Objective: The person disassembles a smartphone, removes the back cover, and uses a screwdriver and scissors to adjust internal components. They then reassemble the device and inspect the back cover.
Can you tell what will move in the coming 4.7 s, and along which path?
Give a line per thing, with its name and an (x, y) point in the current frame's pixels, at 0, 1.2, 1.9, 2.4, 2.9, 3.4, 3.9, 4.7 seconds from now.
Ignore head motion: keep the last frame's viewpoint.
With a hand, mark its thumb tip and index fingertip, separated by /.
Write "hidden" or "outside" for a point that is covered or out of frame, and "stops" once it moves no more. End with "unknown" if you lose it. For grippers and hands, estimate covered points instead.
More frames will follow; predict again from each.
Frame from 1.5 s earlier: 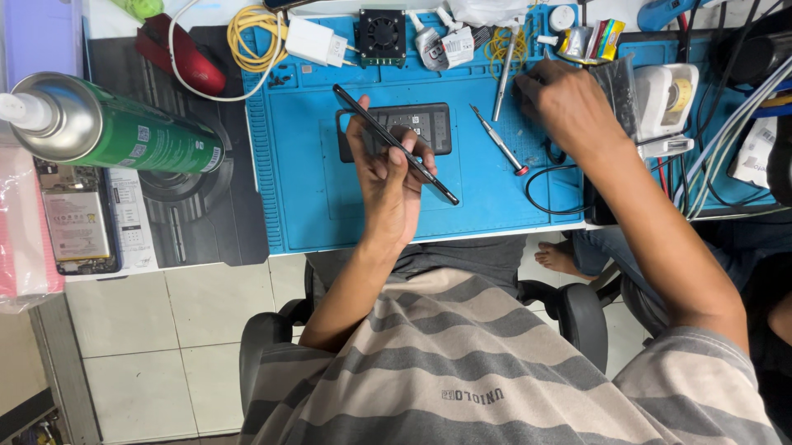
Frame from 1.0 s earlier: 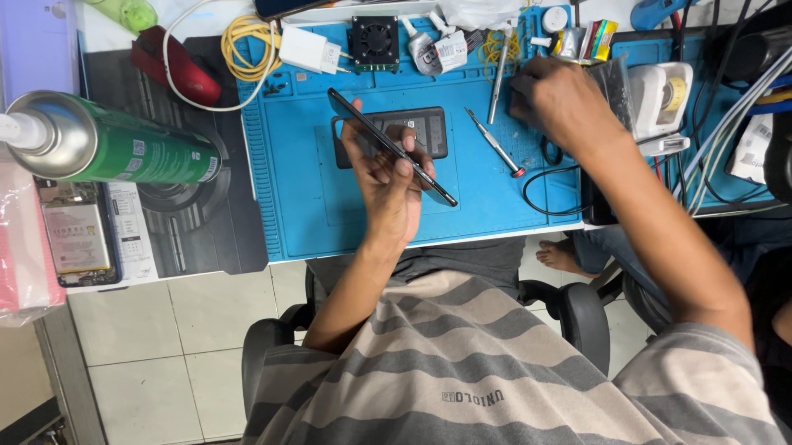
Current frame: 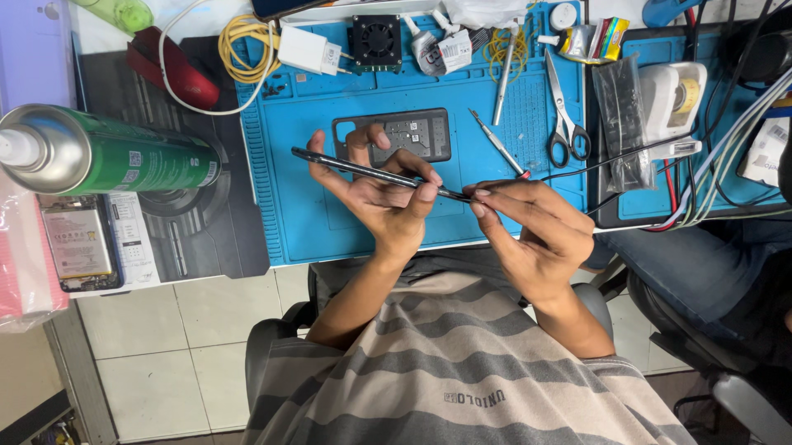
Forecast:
black smartphone: (380, 174) (420, 125) (396, 166) (331, 158) (423, 204) (431, 229) (399, 198) (433, 173)
small pale triangular pry pick: (476, 198) (494, 140) (505, 151) (490, 144) (479, 146) stops
left hand: (434, 182)/(326, 133) (423, 167)/(369, 105) (395, 187)/(372, 134) (306, 193)/(291, 142) (353, 309)/(383, 173) (439, 253)/(441, 209) (416, 212)/(411, 186) (455, 182)/(450, 157)
right hand: (477, 203)/(487, 188) (498, 147)/(497, 138) (506, 159)/(502, 137) (493, 153)/(502, 128) (477, 171)/(461, 158) (480, 196)/(464, 178) (556, 88)/(566, 74) (577, 59)/(579, 56)

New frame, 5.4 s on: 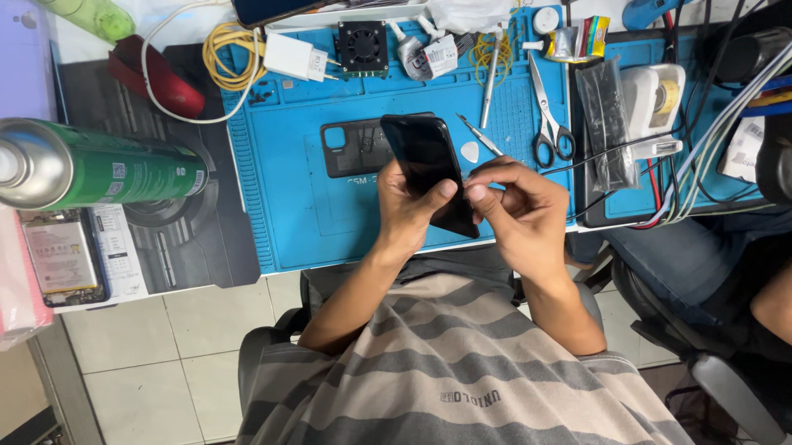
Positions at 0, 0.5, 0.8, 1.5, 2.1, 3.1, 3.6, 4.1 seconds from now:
right hand: (471, 189)/(470, 181) (472, 188)/(471, 180) (469, 191)/(469, 184) (465, 191)/(468, 171) (460, 193)/(486, 143) (459, 191)/(490, 138) (454, 193)/(485, 136) (452, 192)/(477, 134)

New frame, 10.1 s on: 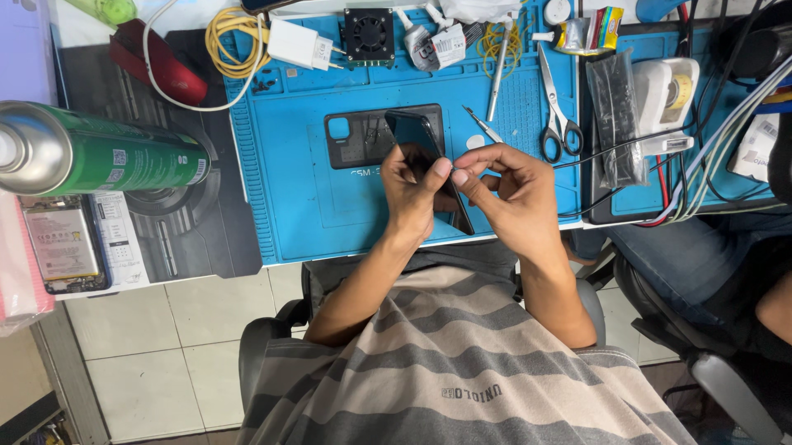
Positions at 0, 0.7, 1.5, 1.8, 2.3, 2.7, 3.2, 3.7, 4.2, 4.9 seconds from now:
black smartphone: (429, 169) (429, 172) (409, 166) (409, 162) (417, 170) (421, 168) (427, 171) (457, 185) (464, 192) (463, 203)
black-handled scissors: (554, 112) (554, 112) (554, 112) (548, 117) (569, 123) (563, 202) (535, 214) (515, 158) (505, 149) (469, 163)
left hand: (447, 162)/(431, 161) (446, 164)/(430, 166) (419, 157)/(415, 146) (409, 147)/(417, 138) (415, 165)/(429, 145) (427, 171)/(434, 139) (435, 177)/(442, 140) (462, 192)/(470, 158) (463, 204)/(484, 163) (451, 194)/(488, 173)
right hand: (456, 177)/(458, 163) (452, 183)/(466, 159) (481, 172)/(482, 155) (540, 169)/(539, 147) (577, 162)/(589, 119) (535, 238)/(529, 204) (485, 249)/(515, 218) (468, 197)/(515, 148) (474, 195)/(509, 141) (457, 228)/(489, 155)

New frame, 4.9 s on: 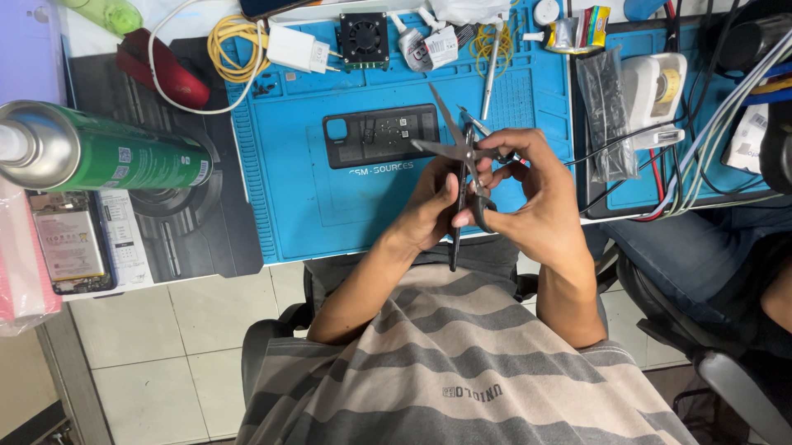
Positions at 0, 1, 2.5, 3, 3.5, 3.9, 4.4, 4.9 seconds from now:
black smartphone: (460, 194) (457, 190) (425, 166) (407, 162) (407, 196) (407, 188) stops
small pale triangular pry pick: (466, 142) (466, 142) (466, 142) (466, 142) (466, 142) (467, 138) (463, 182) (460, 184)
black-handled scissors: (465, 152) (465, 156) (528, 98) (522, 93) stops
left hand: (449, 184)/(485, 165) (442, 175)/(488, 167) (437, 174)/(435, 133) (392, 185)/(386, 155) (384, 209)/(419, 191) (395, 201)/(412, 185) stops
right hand: (455, 217)/(485, 145) (455, 213)/(484, 145) (526, 136)/(548, 121) (525, 122)/(530, 108) (481, 144)/(480, 136) (478, 145)/(478, 130) (471, 184)/(473, 180) (472, 187)/(471, 184)

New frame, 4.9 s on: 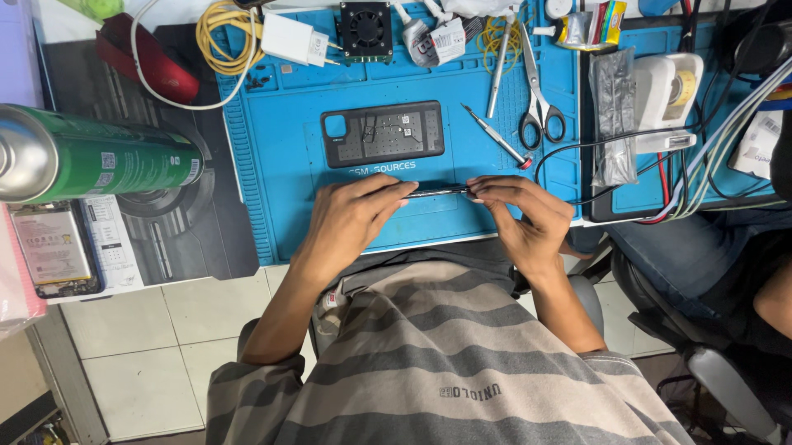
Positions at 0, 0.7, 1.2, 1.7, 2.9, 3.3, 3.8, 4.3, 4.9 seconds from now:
black smartphone: (412, 193) (417, 196) (413, 200) (411, 202) (393, 206) (391, 200) (431, 211) (445, 215) (456, 205)
small pale triangular pry pick: (471, 194) (461, 199) (446, 201) (447, 207) (407, 205) (435, 193) (470, 203) hidden hidden
left hand: (405, 203)/(412, 186) (408, 206)/(415, 189) (405, 209)/(415, 193) (405, 211)/(414, 192) (403, 210)/(410, 183) (408, 208)/(401, 185) (454, 217)/(454, 197) (458, 225)/(469, 193) (462, 217)/(462, 202)
right hand: (480, 192)/(479, 189) (468, 191)/(476, 198) (452, 199)/(460, 202) (451, 202)/(460, 206) (410, 208)/(420, 212) (446, 192)/(447, 192) (473, 194)/(485, 203) (483, 203)/(495, 213) (484, 207)/(499, 211)

